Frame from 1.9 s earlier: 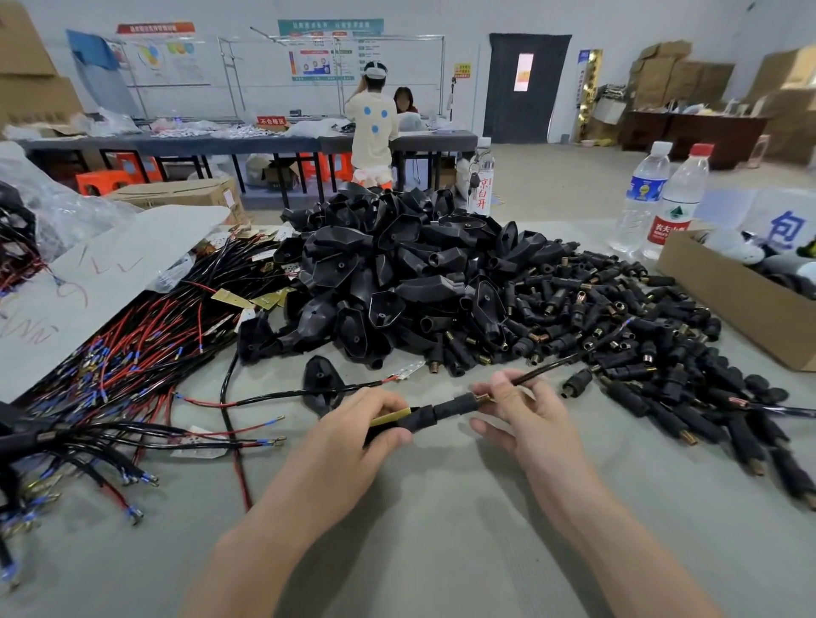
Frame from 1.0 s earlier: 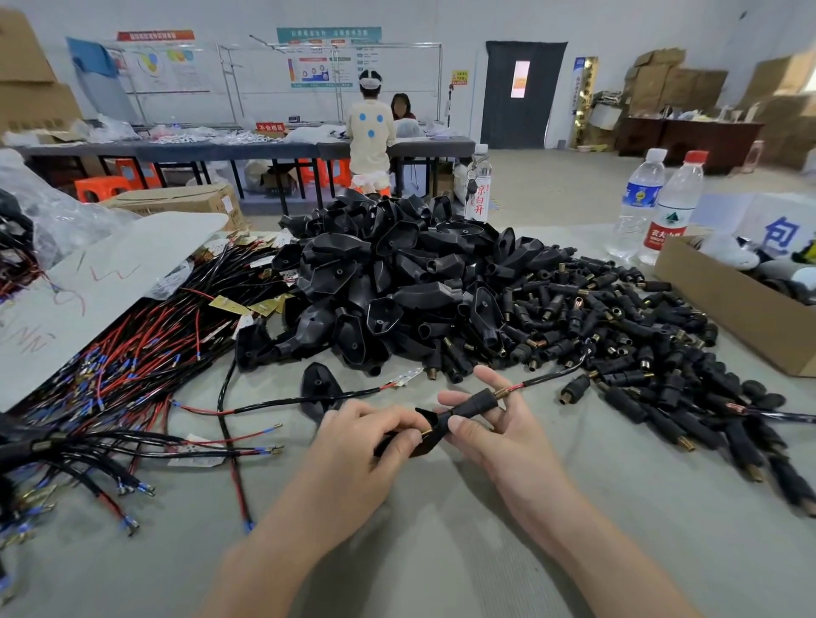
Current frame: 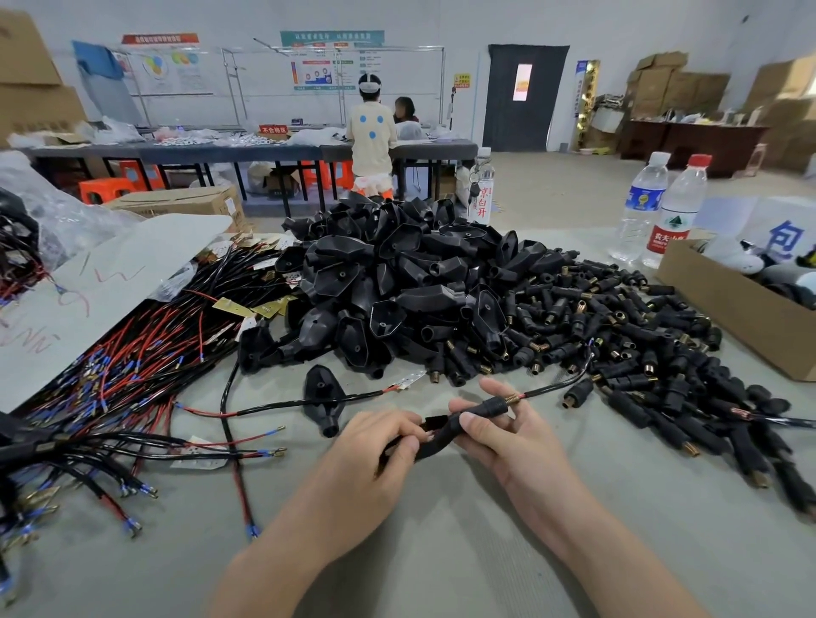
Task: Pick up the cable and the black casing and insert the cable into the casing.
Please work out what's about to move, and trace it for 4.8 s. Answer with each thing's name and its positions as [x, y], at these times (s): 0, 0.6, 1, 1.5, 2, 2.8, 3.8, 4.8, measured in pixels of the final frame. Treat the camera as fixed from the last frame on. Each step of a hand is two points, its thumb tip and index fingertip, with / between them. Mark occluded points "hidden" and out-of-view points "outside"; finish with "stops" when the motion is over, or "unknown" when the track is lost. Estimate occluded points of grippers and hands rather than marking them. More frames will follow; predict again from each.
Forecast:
black lamp casing with cable: [418, 440] [413, 435] [408, 430] [409, 430] [413, 429] [409, 422] [403, 414] [420, 425]
left hand: [413, 441]/[428, 441] [424, 455]/[425, 440] [419, 448]/[427, 432] [417, 447]/[429, 428] [427, 445]/[437, 406] [424, 433]/[429, 393] [426, 431]/[418, 382] [418, 421]/[422, 399]
right hand: [461, 419]/[472, 384] [507, 382]/[480, 380] [499, 384]/[473, 380] [505, 383]/[480, 377] [510, 382]/[486, 382] [515, 378]/[487, 376] [514, 377]/[486, 370] [511, 378]/[485, 353]

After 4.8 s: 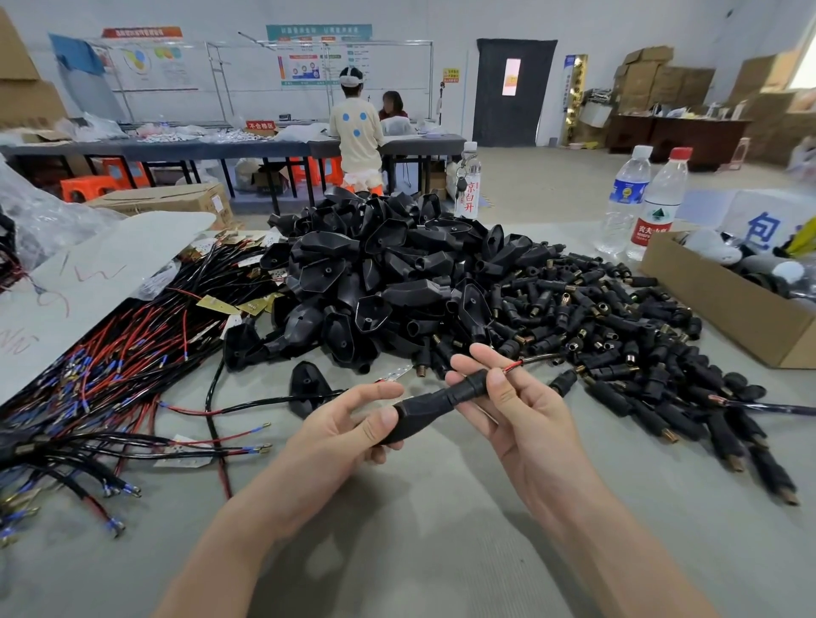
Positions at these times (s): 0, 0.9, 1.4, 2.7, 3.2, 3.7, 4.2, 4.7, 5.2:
black lamp casing with cable: [405, 418] [385, 398] [396, 405] [388, 403] [410, 444] [404, 443] [407, 447] [400, 447] [396, 409]
black tubular stem casing: [468, 387] [464, 383] [464, 396] [450, 393] [459, 413] [453, 419] [455, 423] [454, 428] [450, 401]
left hand: [403, 415]/[408, 393] [389, 426]/[391, 367] [403, 439]/[400, 378] [395, 422]/[394, 389] [393, 437]/[400, 434] [399, 431]/[399, 424] [383, 435]/[395, 436] [407, 470]/[400, 453] [398, 433]/[397, 381]
right hand: [493, 370]/[469, 346] [488, 374]/[470, 357] [483, 370]/[472, 380] [489, 370]/[474, 378] [484, 379]/[472, 393] [472, 391]/[459, 403] [470, 397]/[458, 408] [478, 402]/[476, 404] [493, 381]/[482, 388]

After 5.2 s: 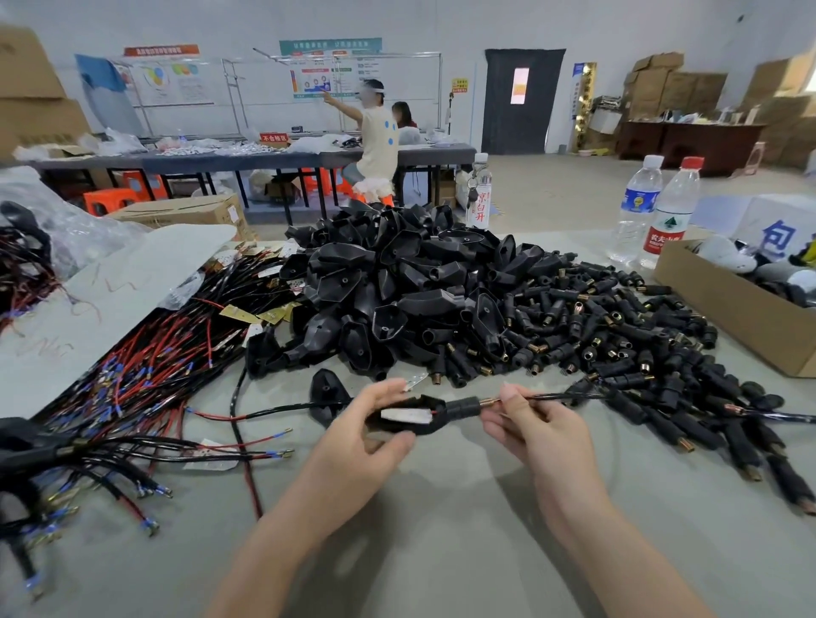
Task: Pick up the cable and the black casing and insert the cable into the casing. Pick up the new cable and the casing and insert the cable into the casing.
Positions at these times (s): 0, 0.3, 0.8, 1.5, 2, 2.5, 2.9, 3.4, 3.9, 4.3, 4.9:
black lamp casing with cable: [408, 415] [322, 402] [36, 446] outside outside outside outside outside hidden hidden hidden
black tubular stem casing: [463, 408] [362, 401] outside hidden hidden hidden hidden hidden hidden hidden hidden
black lamp casing with white insert and cable: hidden hidden hidden hidden hidden hidden [145, 479] [169, 476] [186, 476] [186, 474] [179, 474]
black tubular stem casing: [578, 392] [578, 392] [578, 392] [578, 392] [578, 392] [578, 392] [578, 392] [578, 392] [532, 400] [488, 407] [488, 411]
left hand: [412, 439]/[411, 388] [318, 398]/[352, 408] outside outside [112, 406]/[123, 394] [173, 348]/[197, 334] [329, 429]/[341, 423] [414, 412]/[421, 411] [439, 427]/[435, 438] [445, 440]/[445, 443] [434, 446]/[434, 459]
right hand: [505, 388]/[494, 396] [412, 390]/[404, 386] [82, 477]/[77, 478] [122, 471]/[105, 453] [234, 446]/[206, 434] [257, 332]/[240, 339] [425, 342]/[404, 349] [440, 360]/[420, 365] [546, 404]/[533, 402] [490, 409]/[470, 378] [492, 417]/[458, 398]

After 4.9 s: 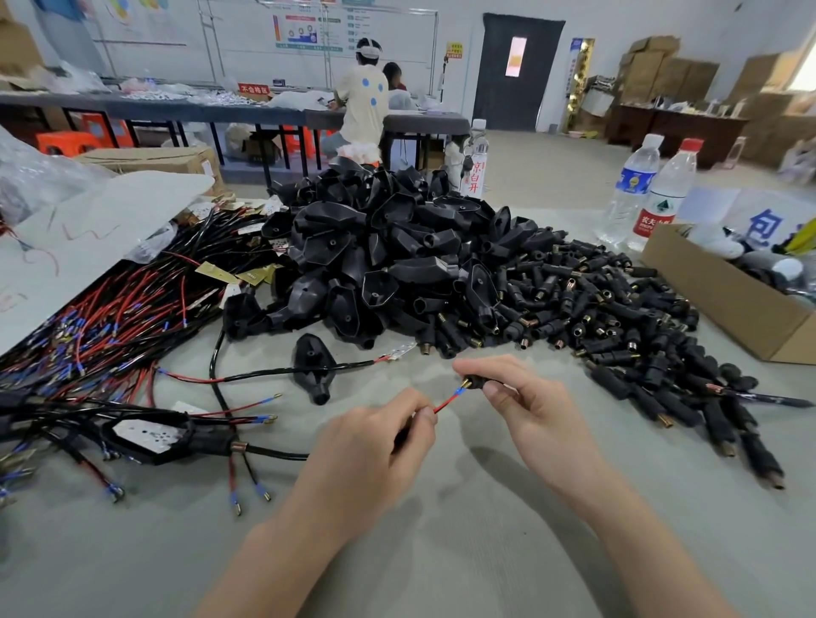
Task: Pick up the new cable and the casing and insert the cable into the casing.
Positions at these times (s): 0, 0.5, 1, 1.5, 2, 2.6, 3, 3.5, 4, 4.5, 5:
black lamp casing with white insert and cable: [150, 436] [146, 435] [147, 434] [150, 435] [161, 434] [157, 435] [172, 439] [173, 453] [232, 435] [207, 421] [201, 442]
black tubular stem casing: [482, 381] [483, 385] [447, 400] [425, 393] [425, 407] [442, 398] [458, 383] [459, 387] [508, 368] [468, 388] [468, 383]
left hand: [426, 414]/[425, 428] [434, 410]/[430, 414] [409, 389]/[408, 386] [393, 371]/[402, 386] [398, 378]/[408, 401] [415, 389]/[411, 400] [404, 369]/[411, 390] [415, 378]/[416, 407] [408, 402]/[418, 399] [440, 389]/[460, 370] [428, 395]/[436, 428]
right hand: [484, 388]/[452, 368] [477, 389]/[460, 371] [450, 407]/[441, 380] [453, 400]/[443, 377] [452, 400]/[445, 388] [476, 377]/[474, 387] [487, 373]/[491, 381] [488, 373]/[487, 378] [531, 366]/[525, 364] [493, 369]/[490, 374] [491, 371]/[489, 372]

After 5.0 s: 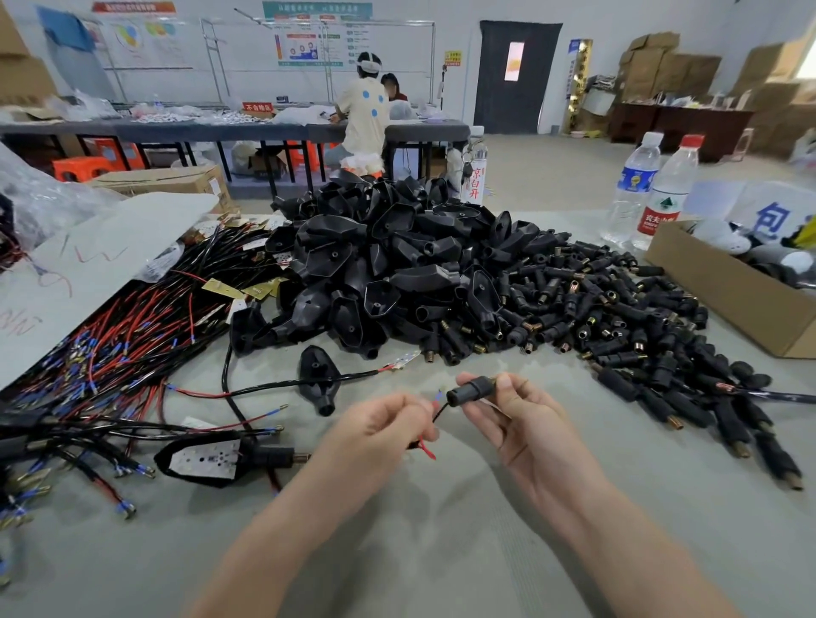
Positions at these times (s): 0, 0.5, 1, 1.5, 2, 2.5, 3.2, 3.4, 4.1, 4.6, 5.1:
black lamp casing with white insert and cable: [207, 459] [205, 462] [201, 459] [222, 463] [216, 466] [197, 475] [208, 454] [207, 453] [210, 460] [206, 462] [204, 456]
black tubular stem casing: [471, 391] [469, 392] [476, 397] [483, 406] [466, 386] [459, 396] [454, 400] [452, 392] [455, 388] [450, 387] [448, 385]
left hand: [430, 405]/[439, 438] [428, 424]/[444, 457] [426, 414]/[438, 447] [449, 423]/[441, 442] [432, 401]/[438, 418] [424, 417]/[418, 442] [423, 411]/[416, 437] [427, 404]/[423, 421] [426, 412]/[420, 408] [423, 415]/[419, 401] [423, 405]/[417, 401]
right hand: [494, 378]/[492, 379] [490, 376]/[481, 378] [514, 376]/[500, 377] [531, 359]/[520, 364] [502, 367]/[489, 357] [487, 378]/[477, 375] [480, 379]/[477, 380] [484, 376]/[480, 378] [486, 375]/[481, 377] [481, 378]/[474, 379] [484, 379]/[469, 376]

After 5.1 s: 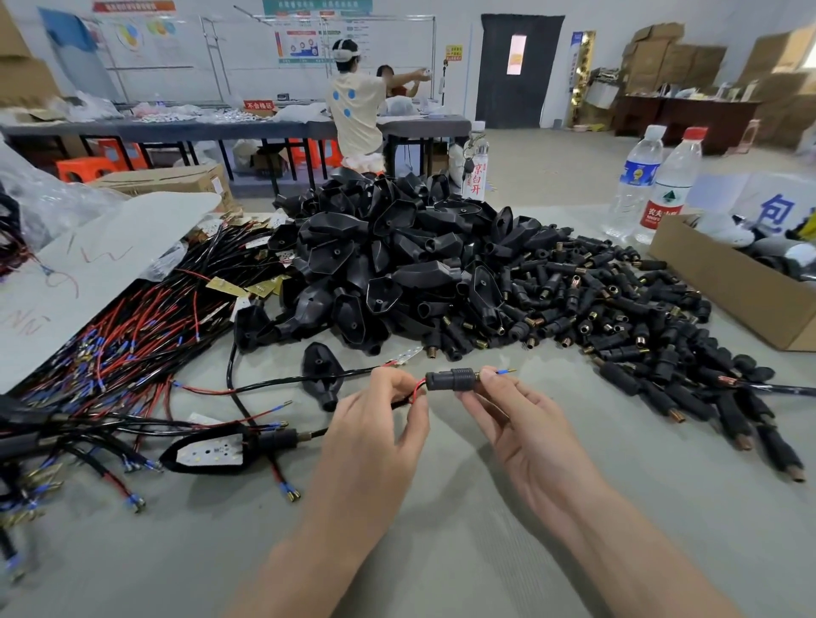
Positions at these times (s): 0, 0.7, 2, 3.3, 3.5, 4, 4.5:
black lamp casing with white insert and cable: [212, 450] [210, 439] [251, 442] [256, 439] [248, 441] [274, 435] [283, 425]
black tubular stem casing: [450, 380] [459, 383] [468, 377] [459, 391] [449, 390] [467, 381] [468, 380]
left hand: [426, 399]/[419, 395] [433, 403]/[426, 405] [434, 405]/[432, 407] [431, 411]/[424, 423] [429, 403]/[421, 405] [417, 409]/[412, 407] [405, 403]/[406, 419]
right hand: [485, 373]/[471, 370] [495, 362]/[477, 366] [490, 364]/[456, 362] [477, 384]/[455, 370] [469, 386]/[450, 369] [485, 371]/[474, 363] [487, 367]/[477, 361]

